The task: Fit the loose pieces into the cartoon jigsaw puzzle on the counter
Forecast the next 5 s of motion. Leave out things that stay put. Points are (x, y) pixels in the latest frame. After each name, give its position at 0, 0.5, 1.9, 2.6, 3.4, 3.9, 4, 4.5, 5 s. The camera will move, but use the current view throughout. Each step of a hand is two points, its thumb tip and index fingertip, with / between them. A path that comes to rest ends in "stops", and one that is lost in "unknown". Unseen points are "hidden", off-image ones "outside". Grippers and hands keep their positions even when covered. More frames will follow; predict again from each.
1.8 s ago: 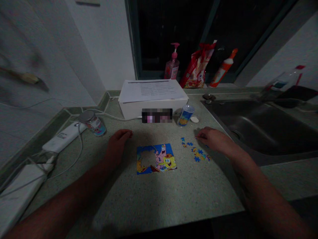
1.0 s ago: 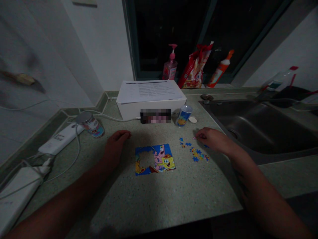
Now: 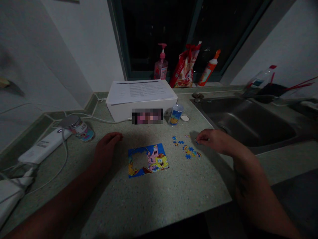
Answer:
blue and pink puzzle piece: (199, 154) (198, 156) (143, 149) (142, 152) (145, 157) hidden hidden hidden hidden
left hand: (121, 135)/(121, 136) (121, 135)/(121, 136) (141, 156)/(141, 151) (138, 154)/(141, 151) (141, 159)/(144, 159) (143, 161)/(147, 161) stops
right hand: (199, 142)/(197, 143) (201, 157)/(199, 157) (142, 148)/(145, 145) (153, 141)/(152, 138) (164, 146)/(159, 145) (159, 155)/(154, 154) (159, 155)/(154, 154) (159, 157)/(155, 157) (159, 157)/(154, 157)

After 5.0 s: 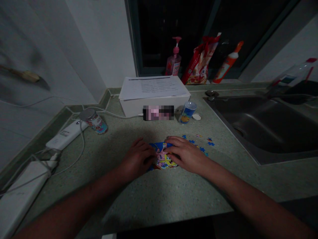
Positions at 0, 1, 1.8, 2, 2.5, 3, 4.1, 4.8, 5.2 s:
left hand: (153, 157)/(156, 158) (153, 157)/(157, 157) (151, 155)/(157, 154) (151, 154)/(156, 154) (151, 155)/(157, 155) (151, 154)/(156, 155) (128, 127)/(129, 130) stops
right hand: (168, 155)/(163, 154) (168, 155)/(164, 154) (168, 155)/(164, 154) (168, 155)/(164, 154) (168, 155)/(164, 154) (168, 155)/(164, 154) (194, 131)/(191, 132) (193, 133)/(189, 133) (195, 134)/(190, 133)

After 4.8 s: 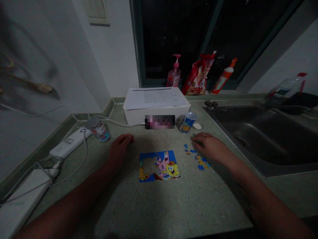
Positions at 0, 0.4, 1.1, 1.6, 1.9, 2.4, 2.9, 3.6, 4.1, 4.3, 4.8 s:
pink and yellow puzzle piece: (199, 144) (199, 144) (199, 144) (199, 144) (199, 144) (199, 144) (199, 145) (187, 141) (183, 144) (183, 143) (186, 144)
right hand: (195, 142)/(191, 142) (196, 143)/(192, 142) (199, 143)/(195, 144) (201, 143)/(197, 145) (206, 143)/(199, 143) (201, 146)/(200, 148) (201, 147)/(199, 147) (191, 143)/(184, 141) (188, 144)/(180, 144) (187, 143)/(180, 143) (186, 144)/(185, 143)

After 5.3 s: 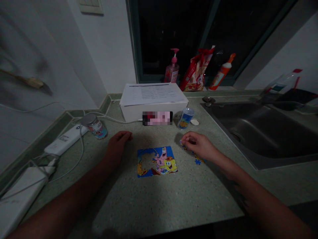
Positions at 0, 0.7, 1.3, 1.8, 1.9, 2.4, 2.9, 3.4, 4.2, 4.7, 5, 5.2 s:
pink and yellow puzzle piece: (182, 141) (167, 155) (165, 158) (166, 158) (167, 157) (172, 146) (172, 147) (172, 148) (166, 154) stops
right hand: (182, 142)/(182, 142) (168, 157)/(166, 157) (168, 162)/(164, 161) (169, 162)/(164, 160) (168, 161)/(165, 159) (171, 150)/(170, 146) (172, 151)/(168, 141) (172, 150)/(169, 146) (169, 157)/(164, 155) stops

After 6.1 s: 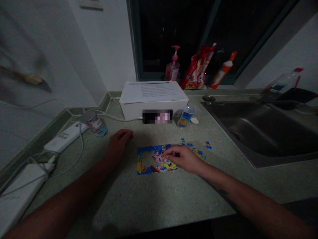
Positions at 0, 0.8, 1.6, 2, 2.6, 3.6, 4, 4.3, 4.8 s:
pink and yellow puzzle piece: (163, 155) (159, 151) (153, 155) (154, 157) (156, 159) (155, 163) stops
left hand: (132, 132)/(132, 135) (131, 132)/(132, 135) (150, 153)/(150, 152) (151, 156)/(153, 154) (154, 160)/(157, 155) (154, 168)/(156, 165) (154, 168)/(156, 167) (154, 167)/(156, 167) (150, 164)/(154, 166)
right hand: (165, 157)/(161, 158) (160, 154)/(159, 153) (152, 159)/(156, 159) (154, 158)/(158, 161) (156, 157)/(161, 161) (165, 155)/(164, 158) (165, 156)/(163, 159) (164, 158)/(162, 162) (162, 165)/(159, 167)

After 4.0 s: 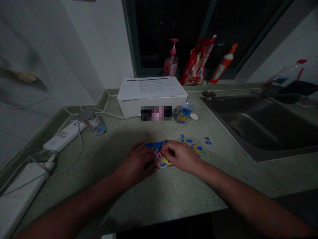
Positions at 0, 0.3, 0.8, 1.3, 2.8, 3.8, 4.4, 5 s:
left hand: (154, 164)/(156, 163) (154, 163)/(156, 164) (150, 160)/(154, 162) (148, 160)/(152, 162) (153, 163)/(153, 164) (152, 162)/(154, 164) (152, 162)/(155, 164) (151, 160)/(152, 163)
right hand: (164, 152)/(163, 155) (163, 155)/(162, 158) (161, 161)/(159, 163) (160, 163)/(157, 164) (161, 161)/(157, 162) (160, 162)/(157, 164) stops

